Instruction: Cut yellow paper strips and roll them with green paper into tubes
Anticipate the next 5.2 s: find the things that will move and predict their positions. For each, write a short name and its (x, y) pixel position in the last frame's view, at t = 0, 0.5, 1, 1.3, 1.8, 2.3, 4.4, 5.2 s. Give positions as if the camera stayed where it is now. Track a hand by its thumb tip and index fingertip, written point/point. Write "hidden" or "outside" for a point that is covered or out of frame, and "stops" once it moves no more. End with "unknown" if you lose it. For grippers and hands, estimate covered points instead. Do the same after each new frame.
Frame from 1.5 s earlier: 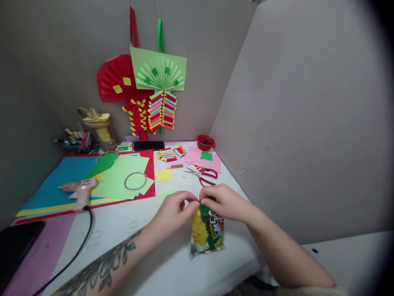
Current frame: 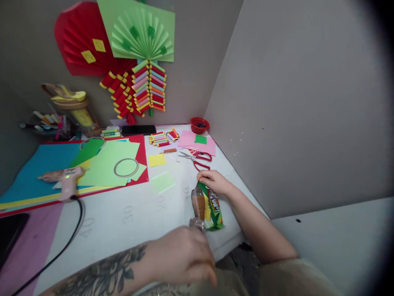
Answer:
green and yellow snack bag: (209, 209) (207, 216) (204, 222) (203, 223) (202, 225) (201, 225) (201, 227) (198, 199)
clear tray of brown crackers: (199, 205) (193, 208) (189, 211) (190, 211) (188, 211) (187, 212) (181, 209) (184, 189)
left hand: (218, 272)/(213, 273) (187, 210)/(188, 210) (183, 207)/(183, 212) (187, 213)/(192, 211) (188, 209)/(189, 214) (180, 207)/(181, 208) (169, 221)/(166, 219) (183, 194)/(177, 203)
right hand: (200, 180)/(198, 183) (199, 185)/(196, 189) (201, 189)/(197, 192) (200, 190)/(197, 194) (198, 191)/(195, 194) (199, 191)/(195, 195) (197, 192)/(195, 196) (192, 200)/(197, 200)

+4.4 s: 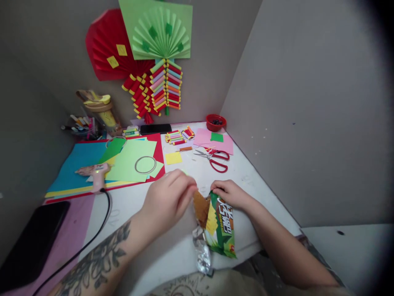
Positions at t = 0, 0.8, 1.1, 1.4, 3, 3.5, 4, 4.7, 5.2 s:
green and yellow snack bag: (220, 228) (217, 199) (218, 194) (214, 200) (259, 182) hidden hidden hidden hidden
clear tray of brown crackers: (201, 208) (202, 187) (203, 189) (199, 189) (210, 201) (211, 201) (211, 202) (231, 198) (249, 176)
left hand: (189, 219)/(186, 217) (201, 193)/(195, 201) (203, 199)/(197, 204) (198, 197)/(194, 200) (196, 203)/(195, 204) (199, 203)/(198, 207) (196, 193)/(197, 185) (193, 187)/(194, 193) (171, 174)/(172, 174)
right hand: (215, 192)/(213, 195) (211, 200)/(216, 199) (200, 222)/(208, 225) (195, 249)/(207, 246) (277, 187)/(283, 201) unknown

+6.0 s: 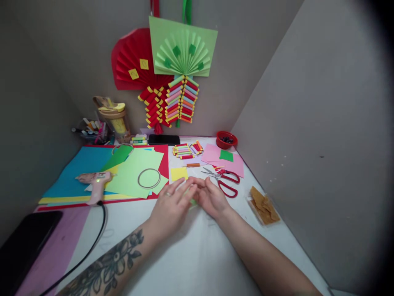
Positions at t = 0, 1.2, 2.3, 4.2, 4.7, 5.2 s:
small light green paper square: (193, 202) (193, 202) (193, 202) (193, 202) (193, 202) (182, 206)
left hand: (191, 203)/(198, 191) (187, 192)/(187, 195) (168, 183)/(172, 188) (182, 188)/(185, 173) (155, 182)/(165, 175) (176, 199)/(180, 190)
right hand: (206, 177)/(190, 180) (192, 200)/(183, 187) (197, 191)/(190, 179) (162, 228)/(157, 193) (190, 169)/(177, 160) (188, 199)/(187, 198)

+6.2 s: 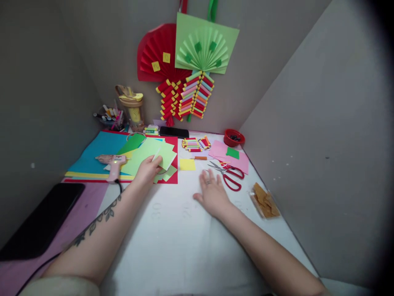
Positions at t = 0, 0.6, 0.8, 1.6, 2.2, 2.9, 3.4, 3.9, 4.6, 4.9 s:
small light green paper square: (166, 157) (172, 155) (178, 161) (193, 185) (194, 185) (198, 183) (198, 183) (192, 186) (195, 191) (197, 202)
left hand: (166, 157)/(162, 161) (172, 158)/(169, 158) (177, 164)/(173, 160) (187, 177)/(194, 167) (191, 181)/(193, 177) (193, 186)/(188, 186) (184, 172)/(183, 174) (185, 187)/(188, 189) (189, 196)/(191, 189) (191, 207)/(194, 193)
right hand: (192, 199)/(194, 179) (192, 207)/(187, 184) (195, 203)/(191, 184) (199, 180)/(191, 178) (196, 191)/(188, 181) (202, 191)/(187, 189) (205, 180)/(200, 173) (197, 189)/(191, 182) (188, 165)/(183, 160) (187, 165)/(182, 158)

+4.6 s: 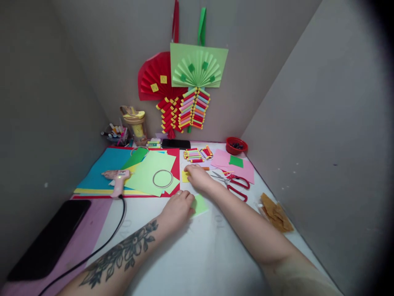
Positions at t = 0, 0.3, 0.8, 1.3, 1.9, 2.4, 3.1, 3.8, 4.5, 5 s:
small light green paper square: (198, 205) (201, 216) (205, 228) (202, 227) stops
small yellow paper square: (186, 177) (186, 177) (188, 180) (190, 183) stops
left hand: (192, 210)/(194, 203) (194, 222)/(197, 207) (199, 237)/(203, 222) (185, 196)/(188, 196) (188, 190)/(186, 193) (190, 189)/(188, 190) (188, 187)/(187, 190) (186, 184)/(185, 188) (186, 185)/(185, 187) (186, 189)/(190, 190)
right hand: (190, 177)/(185, 172) (189, 177)/(184, 170) (197, 160)/(191, 159) (192, 177)/(185, 171) (203, 193)/(194, 191) (201, 191)/(193, 189) (196, 186)/(195, 188) (199, 182)/(199, 184) (199, 182)/(199, 183) (202, 181)/(199, 179)

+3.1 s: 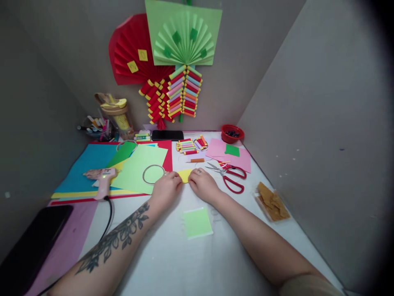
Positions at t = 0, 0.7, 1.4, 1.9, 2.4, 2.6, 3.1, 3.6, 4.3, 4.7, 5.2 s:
left hand: (181, 183)/(181, 185) (179, 179)/(179, 183) (179, 180)/(179, 182) (179, 184)/(184, 185) (175, 187)/(180, 187) (175, 186)/(180, 186) (175, 186)/(181, 183) (181, 180)/(180, 183) (180, 181)/(181, 180) (177, 188)/(178, 189) (193, 193)/(193, 194)
right hand: (190, 180)/(189, 182) (194, 176)/(193, 178) (193, 175)/(194, 176) (197, 174)/(193, 173) (201, 184)/(193, 179) (203, 183)/(197, 180) (195, 186)/(185, 179) (195, 178)/(193, 179) (192, 188)/(183, 185) (201, 186)/(195, 183) (191, 205)/(180, 189)

